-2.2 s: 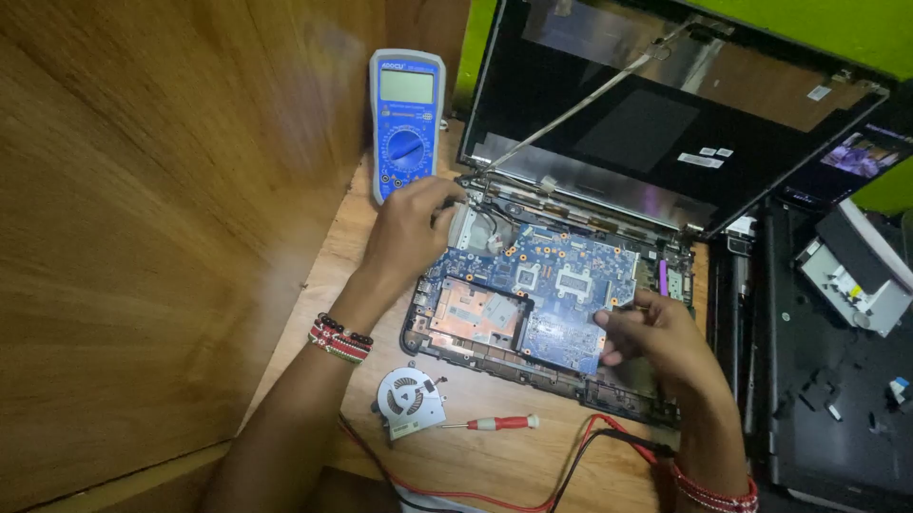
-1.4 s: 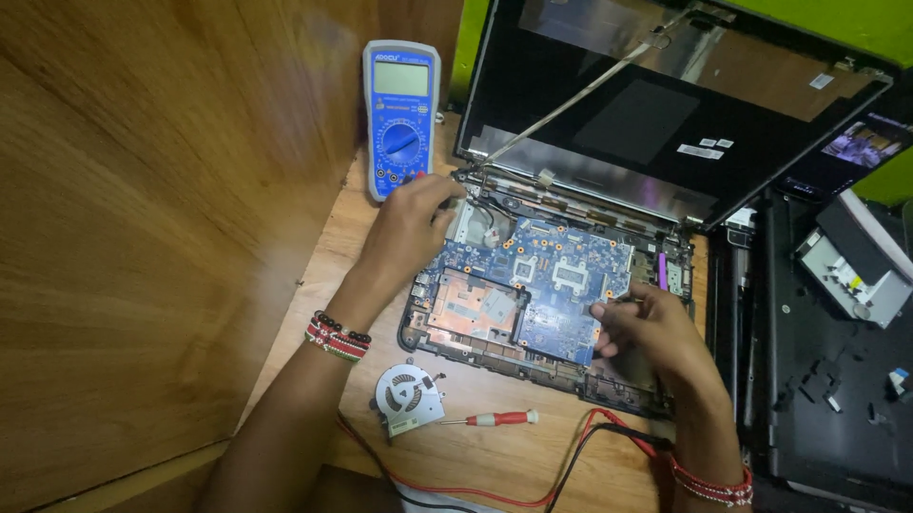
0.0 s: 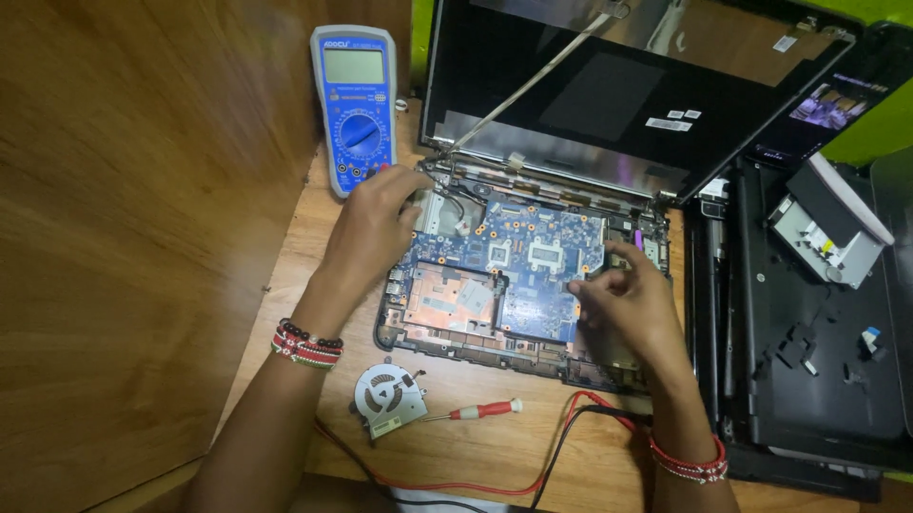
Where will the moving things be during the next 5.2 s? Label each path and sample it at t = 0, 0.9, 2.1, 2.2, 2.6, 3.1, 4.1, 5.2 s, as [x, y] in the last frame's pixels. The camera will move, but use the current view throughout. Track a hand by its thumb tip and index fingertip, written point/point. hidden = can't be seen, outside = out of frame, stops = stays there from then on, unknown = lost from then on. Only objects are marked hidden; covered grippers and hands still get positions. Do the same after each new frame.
left hand: [413, 213]/[432, 186] [414, 212]/[433, 185] [410, 209]/[432, 185] [410, 211]/[433, 186] [408, 207]/[432, 184] [400, 193]/[416, 176] [415, 219]/[419, 202] [447, 228]/[465, 203]
right hand: [571, 288]/[604, 248] [566, 292]/[593, 251] [567, 296]/[580, 248] [567, 298]/[581, 247] [566, 288]/[593, 240] [584, 278]/[623, 220] [584, 271]/[615, 226] [573, 280]/[597, 246]

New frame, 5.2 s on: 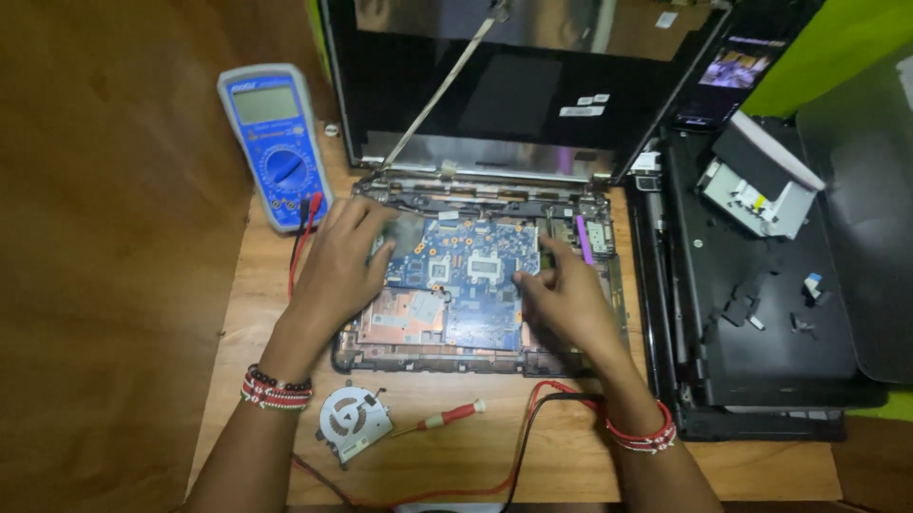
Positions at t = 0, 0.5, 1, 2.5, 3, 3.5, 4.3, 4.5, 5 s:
left hand: [389, 246]/[400, 219] [396, 250]/[406, 226] [417, 266]/[411, 229] [419, 299]/[421, 255] [422, 290]/[421, 250] stops
right hand: [518, 276]/[541, 238] [528, 271]/[533, 245] [552, 260]/[559, 234] [494, 219]/[486, 216] [529, 216]/[527, 214] [518, 219]/[513, 217] [515, 216]/[510, 213] [535, 218]/[533, 216] [529, 225]/[525, 224]

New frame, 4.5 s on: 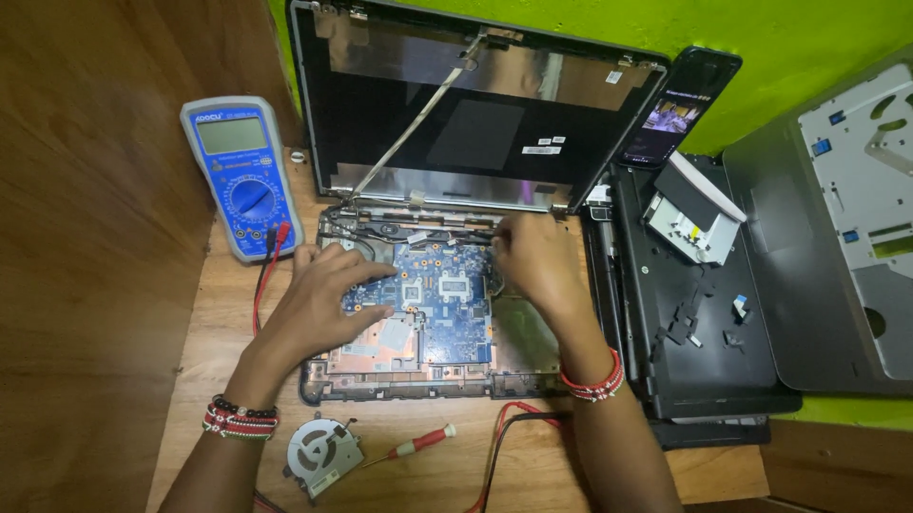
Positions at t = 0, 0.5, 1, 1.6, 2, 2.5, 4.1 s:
black tweezers: hidden hidden [527, 211] [527, 200] [514, 271] [510, 278] [433, 334]
left hand: [389, 316]/[390, 279] [388, 315]/[392, 278] [388, 317]/[392, 277] [390, 316]/[389, 281] [392, 315]/[392, 275] [339, 265]/[354, 228] [299, 240]/[315, 225]
right hand: [499, 245]/[497, 243] [493, 251]/[489, 249] [532, 219]/[528, 211] [545, 216]/[534, 202] [504, 287]/[511, 274] [494, 282]/[500, 271] [447, 335]/[417, 317]

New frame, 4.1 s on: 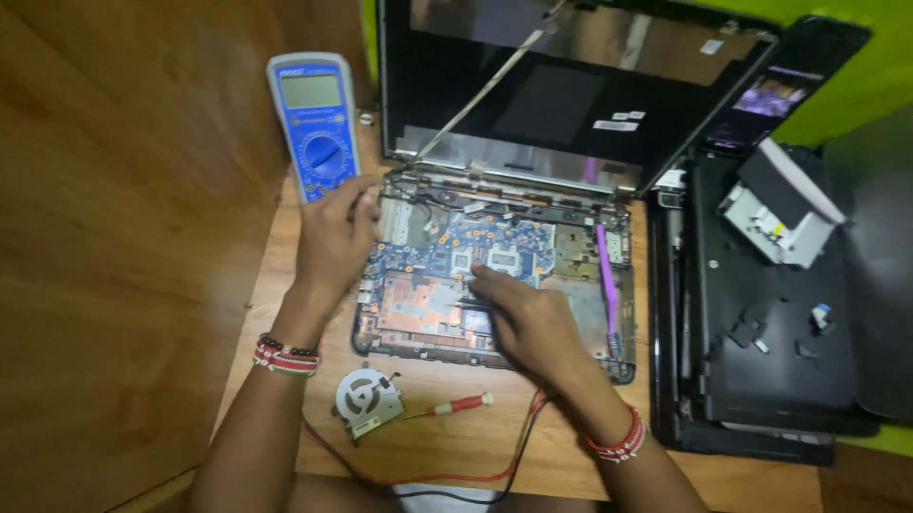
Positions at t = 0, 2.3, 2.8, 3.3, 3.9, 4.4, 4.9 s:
black tweezers: [482, 305] [501, 297] stops
right hand: [495, 307]/[468, 286] [522, 297]/[500, 278] [520, 296]/[499, 279] [516, 299]/[496, 282] [520, 302]/[501, 282] stops

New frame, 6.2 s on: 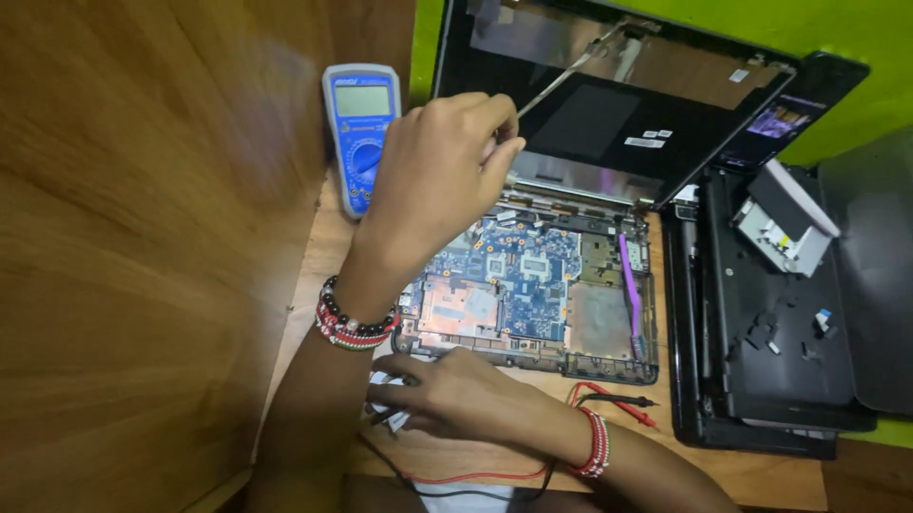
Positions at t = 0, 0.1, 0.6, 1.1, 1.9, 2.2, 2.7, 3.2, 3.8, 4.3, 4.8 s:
silver laptop cooling fan: [388, 400] [385, 398] [576, 253] [574, 208] [502, 224] [515, 209] [510, 223] [514, 243] [470, 232] [458, 228] [452, 227]
black tweezers: [388, 413] [389, 413] [613, 219] [605, 211] [594, 197] [590, 183] [569, 202] [538, 208] [505, 214] [495, 213] [490, 217]
left hand: [516, 145]/[504, 144] [514, 139]/[504, 141] [551, 159]/[557, 148] [604, 208]/[639, 103] [517, 186]/[531, 191] [503, 163]/[539, 152] [467, 176]/[490, 144] [444, 225]/[472, 212] [450, 182]/[458, 178] stops
right hand: [404, 413]/[369, 391] [402, 415]/[373, 386] [624, 264]/[561, 200] [631, 176]/[545, 166] [547, 232]/[537, 221] [544, 208]/[543, 201] [537, 212]/[532, 209] [531, 224]/[526, 233] [495, 225]/[487, 216] [479, 222]/[475, 203] [477, 224]/[472, 210]

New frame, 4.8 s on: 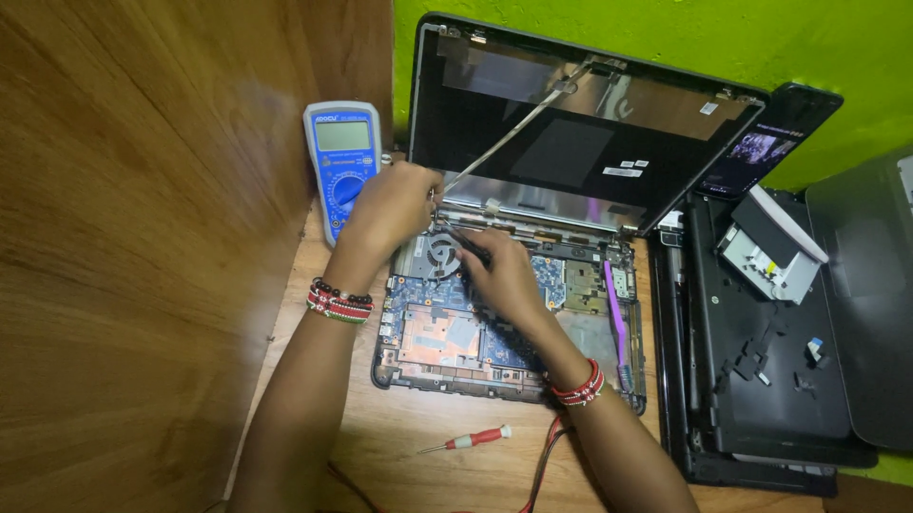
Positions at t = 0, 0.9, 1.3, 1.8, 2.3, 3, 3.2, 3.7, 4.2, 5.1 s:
black tweezers: [472, 247] [468, 258] [478, 255] [485, 244] [480, 244] [471, 244] [472, 243] [471, 245] [493, 229] [501, 235]
left hand: [430, 207]/[436, 204] [434, 214]/[439, 204] [430, 213]/[435, 208] [427, 255]/[431, 213] [415, 228]/[419, 220] [423, 228]/[429, 226] [423, 230]/[430, 230] [425, 229]/[430, 227] [437, 229]/[436, 228] [449, 228]/[445, 228]
right hand: [459, 254]/[455, 239] [463, 270]/[450, 254] [480, 270]/[457, 251] [476, 254]/[464, 231] [469, 253]/[462, 236] [474, 262]/[459, 244] [475, 260]/[460, 242] [472, 260]/[459, 245] [486, 241]/[482, 226] [484, 241]/[486, 231]

